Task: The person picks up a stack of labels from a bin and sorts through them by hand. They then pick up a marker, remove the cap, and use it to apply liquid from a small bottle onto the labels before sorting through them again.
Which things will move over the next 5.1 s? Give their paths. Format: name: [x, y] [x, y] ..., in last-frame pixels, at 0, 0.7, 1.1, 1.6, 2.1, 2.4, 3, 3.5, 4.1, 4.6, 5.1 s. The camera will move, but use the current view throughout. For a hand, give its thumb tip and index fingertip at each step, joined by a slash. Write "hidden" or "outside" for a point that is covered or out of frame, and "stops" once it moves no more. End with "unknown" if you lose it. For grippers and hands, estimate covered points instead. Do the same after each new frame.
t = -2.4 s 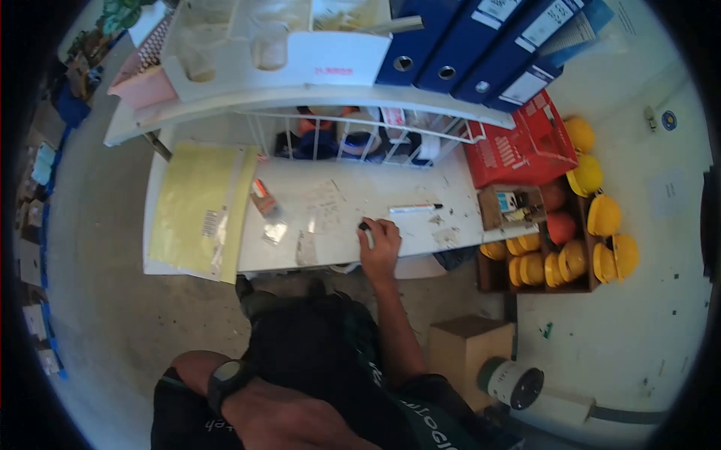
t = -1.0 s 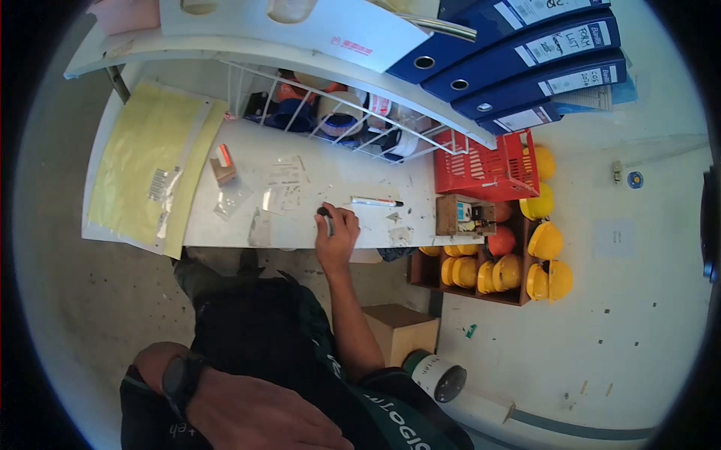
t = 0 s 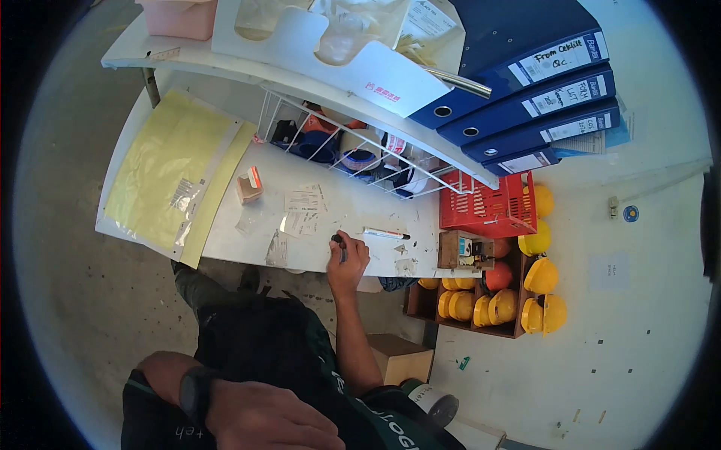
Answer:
small ink bottle: hidden hidden [277, 272] [263, 249] [267, 246] [265, 246] [268, 243] stops
small orange and white carton: [250, 186] [250, 186] [250, 186] [250, 186] [250, 186] [250, 186] [250, 186] [250, 186] [262, 169] [273, 154] [286, 135]
left hand: outside outside [284, 287]/[285, 265] [270, 255]/[271, 238] [264, 250]/[272, 234] [265, 250]/[271, 233] [264, 248]/[270, 233] [269, 260]/[259, 221] [250, 195]/[267, 164] [260, 177]/[268, 162] [279, 159]/[273, 151]
right hand: [332, 244]/[339, 233] [331, 245]/[343, 230] [316, 267]/[323, 248] [271, 253]/[274, 238] [270, 251]/[271, 238] [268, 248]/[267, 238] [268, 247]/[262, 233] [296, 224]/[287, 221] [311, 221]/[305, 218] [321, 200]/[315, 190] [321, 204]/[311, 194]

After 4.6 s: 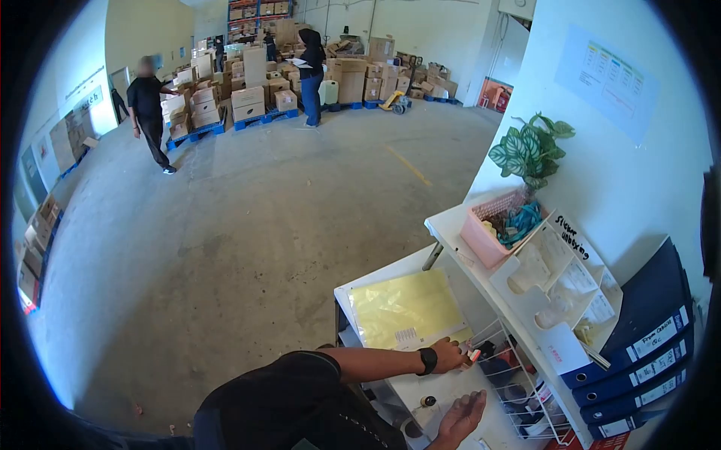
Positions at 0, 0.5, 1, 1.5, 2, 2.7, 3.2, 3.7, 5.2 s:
small orange and white carton: [470, 357] [482, 350] [484, 355] [474, 352] [474, 356] [474, 361] [477, 360] [460, 364] [451, 369]
left hand: [454, 364]/[464, 359] [468, 362]/[468, 355] [468, 361]/[474, 355] [467, 367]/[478, 363] [465, 375]/[468, 374] [450, 384]/[448, 382] [463, 376]/[459, 373] [456, 378]/[462, 355] [447, 386]/[466, 352]
right hand: [482, 398]/[482, 391] [482, 399]/[479, 391] [493, 386]/[494, 378] [484, 345]/[487, 341] [487, 357]/[493, 355] [489, 364]/[492, 362] [501, 365]/[502, 365] [500, 369]/[501, 369] [453, 379]/[458, 378]

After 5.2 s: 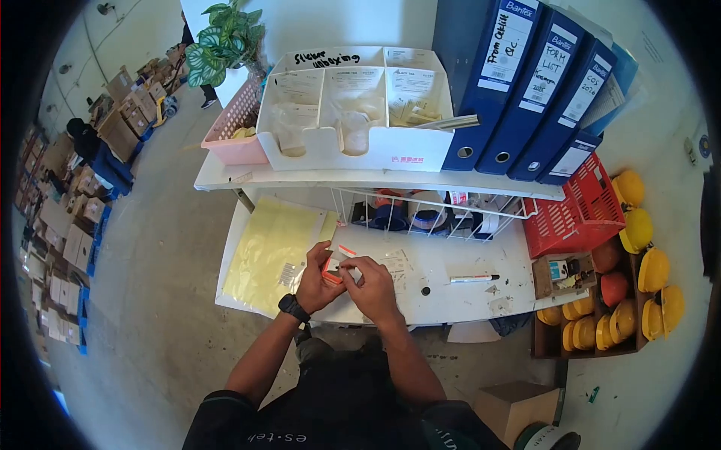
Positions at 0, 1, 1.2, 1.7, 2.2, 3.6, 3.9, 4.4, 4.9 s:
black bottle cap: [426, 290] [391, 277] [335, 271] [326, 271] [326, 271] hidden hidden hidden hidden
left hand: [352, 282]/[328, 241] [348, 286]/[319, 253] [346, 287]/[321, 254] [348, 290]/[322, 256] [353, 293]/[322, 248] [363, 312]/[357, 295] stops
right hand: [343, 274]/[345, 269] [387, 286]/[393, 268] [336, 277]/[334, 263] [344, 262]/[341, 256] [375, 244]/[386, 244] [370, 304]/[371, 295] [366, 304]/[363, 293] stops

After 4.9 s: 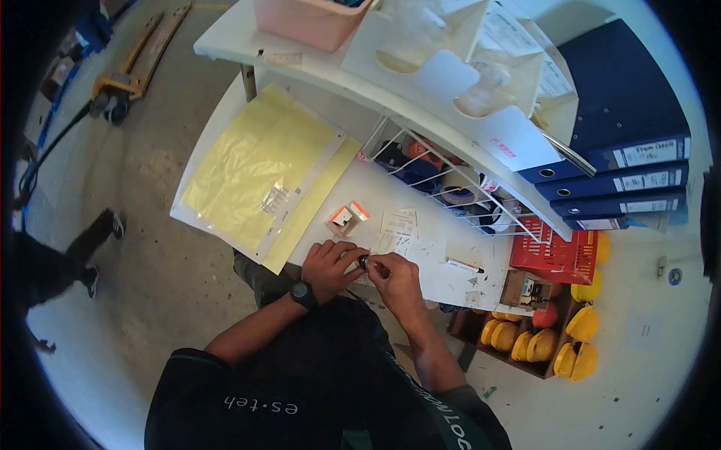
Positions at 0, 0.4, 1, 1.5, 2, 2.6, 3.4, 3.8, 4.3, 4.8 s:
small ink bottle: [363, 262] [367, 264] [370, 267] [387, 271] [390, 272] [390, 269] [395, 271] [386, 262] stops
small orange and white carton: [347, 219] [347, 219] [347, 219] [360, 174] [306, 139] outside outside stops
left hand: [361, 270]/[364, 252] [361, 270]/[365, 254] [341, 265]/[334, 234] [370, 195]/[345, 169] [322, 162]/[286, 141] [351, 8]/outside [375, 255]/[382, 232] [376, 278]/[388, 254] [265, 303]/[275, 301] [274, 317]/[278, 301]
right hand: [369, 267]/[371, 258] [366, 263]/[373, 263] [361, 274]/[376, 260] [376, 270]/[390, 262] [377, 273]/[392, 265] [378, 270]/[391, 265] [383, 269]/[399, 264] [382, 270]/[397, 256] [364, 338]/[362, 337] [398, 320]/[392, 321]

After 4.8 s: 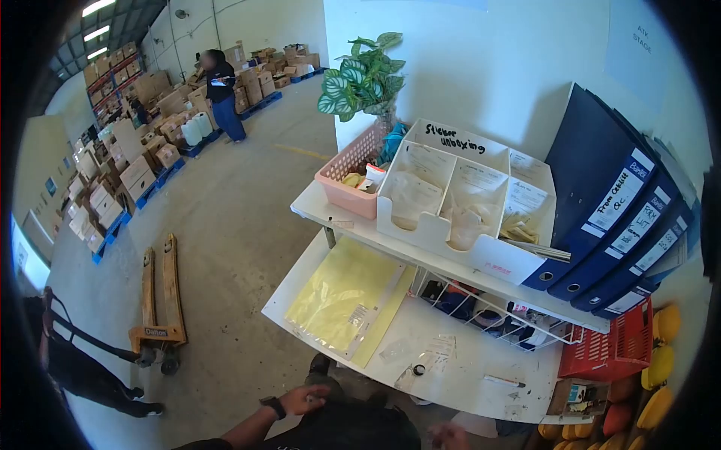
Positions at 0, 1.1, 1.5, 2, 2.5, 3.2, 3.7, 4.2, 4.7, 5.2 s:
white marker pen: [504, 381] [450, 387] [439, 401] [444, 409] [415, 413] [404, 428] [402, 431] [409, 425] [424, 422] [440, 416]
left hand: [321, 402]/[328, 393] [432, 396]/[445, 382] [433, 417]/[435, 389] [433, 426]/[436, 392] [412, 414]/[427, 408] [399, 424]/[420, 425] [408, 432]/[411, 429] [412, 431]/[420, 424] [421, 433]/[430, 421] [420, 421]/[426, 411]
right hand: [436, 431]/[432, 433] [450, 394]/[455, 385] [451, 400]/[435, 397] [466, 410]/[442, 406] [442, 429]/[446, 415] [429, 439]/[433, 437] [427, 441]/[431, 439] [438, 435]/[432, 430] [442, 425]/[443, 417] [480, 422]/[470, 403]

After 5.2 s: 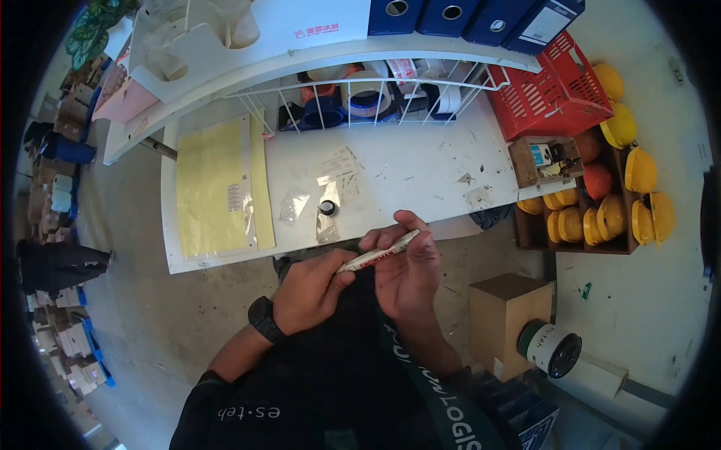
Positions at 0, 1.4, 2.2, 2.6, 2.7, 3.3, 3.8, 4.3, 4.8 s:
white marker pen: [376, 253] [335, 284] [332, 295] [334, 295] [334, 295] [337, 293] [337, 288] [334, 287] [336, 299]
left hand: [353, 276]/[354, 256] [358, 301]/[327, 282] [352, 315]/[318, 295] [355, 314]/[319, 296] [354, 313]/[318, 296] [353, 308]/[319, 294] [352, 303]/[329, 292] [354, 305]/[325, 287] [353, 317]/[325, 286]
right hand: [429, 239]/[397, 217] [364, 287]/[355, 281] [361, 301]/[355, 293] [361, 302]/[357, 294] [361, 303]/[359, 294] [363, 294]/[361, 295] [370, 285]/[360, 283] [361, 292]/[359, 289] [364, 300]/[359, 299]

